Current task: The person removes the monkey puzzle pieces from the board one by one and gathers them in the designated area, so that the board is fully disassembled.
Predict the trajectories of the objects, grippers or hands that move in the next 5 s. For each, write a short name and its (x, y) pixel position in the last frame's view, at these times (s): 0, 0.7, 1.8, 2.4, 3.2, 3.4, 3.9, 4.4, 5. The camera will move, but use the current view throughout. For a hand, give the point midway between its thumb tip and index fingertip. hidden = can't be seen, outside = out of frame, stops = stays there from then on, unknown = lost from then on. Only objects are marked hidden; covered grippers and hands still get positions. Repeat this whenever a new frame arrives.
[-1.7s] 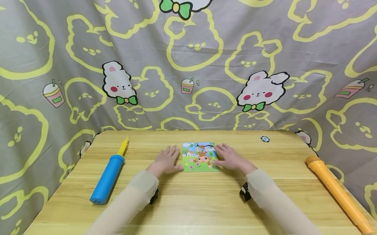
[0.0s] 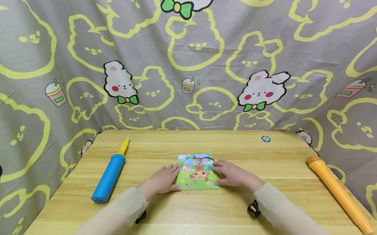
monkey puzzle board: (197, 172) (191, 185) stops
sky and leaves corner puzzle piece: (186, 161) (179, 172) (178, 172) (179, 173) (178, 171) (178, 172) (192, 164) (219, 158) (225, 159)
branch and monkey tail puzzle piece: (197, 161) (190, 171) hidden hidden hidden hidden (189, 172) stops
dark branch corner puzzle piece: (207, 161) (202, 172) hidden hidden hidden hidden (202, 172) stops
little house puzzle piece: (186, 170) (179, 183) stops
monkey body puzzle piece: (197, 171) (191, 184) stops
left hand: (181, 180) (173, 195) (173, 176) stops
right hand: (213, 176) (208, 190) (181, 173) (176, 176) (176, 173) (177, 169) (194, 159) (222, 154) (229, 155)

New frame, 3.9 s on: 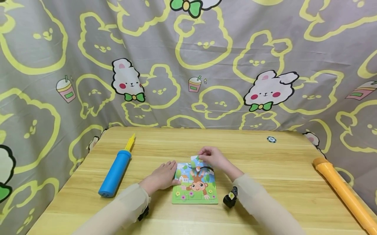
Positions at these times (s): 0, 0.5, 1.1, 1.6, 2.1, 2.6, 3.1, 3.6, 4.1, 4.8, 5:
sky and leaves corner puzzle piece: (197, 162) (224, 157) (230, 158) stops
right hand: (199, 158) (228, 153) (234, 155) (234, 155) (231, 152) (210, 156) (193, 170) (189, 174) (188, 175) (189, 172) (192, 169)

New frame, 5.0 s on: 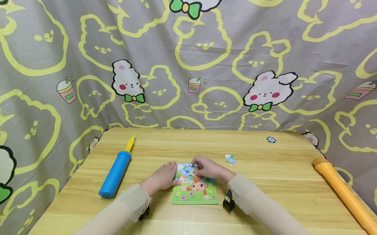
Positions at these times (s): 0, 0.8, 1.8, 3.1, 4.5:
branch and monkey tail puzzle piece: (192, 169) (208, 162) (251, 159) stops
right hand: (192, 170) (213, 159) (255, 156) (249, 151) (202, 178)

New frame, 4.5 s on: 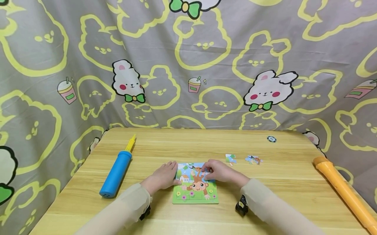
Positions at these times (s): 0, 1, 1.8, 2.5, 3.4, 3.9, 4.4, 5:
dark branch corner puzzle piece: (205, 170) (205, 171) (204, 168) (233, 156) (278, 160) stops
right hand: (203, 177) (203, 174) (205, 167) (238, 154) (284, 157) (287, 160) (286, 159) (261, 151)

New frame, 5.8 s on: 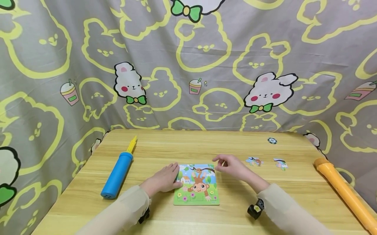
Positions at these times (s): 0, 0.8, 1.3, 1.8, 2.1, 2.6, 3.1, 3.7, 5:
little house puzzle piece: (186, 183) (186, 183) (184, 183) (185, 183) (186, 182) (186, 181) (204, 170) (235, 178) (238, 183)
right hand: (215, 166) (187, 183) (187, 186) (187, 184) (188, 181) (190, 179) (209, 169) (239, 176) (238, 176)

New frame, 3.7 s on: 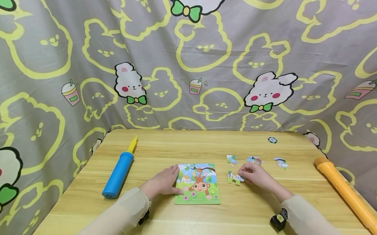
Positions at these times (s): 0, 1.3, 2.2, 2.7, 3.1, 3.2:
right hand: (239, 175) (238, 175) (209, 179) (197, 184) stops

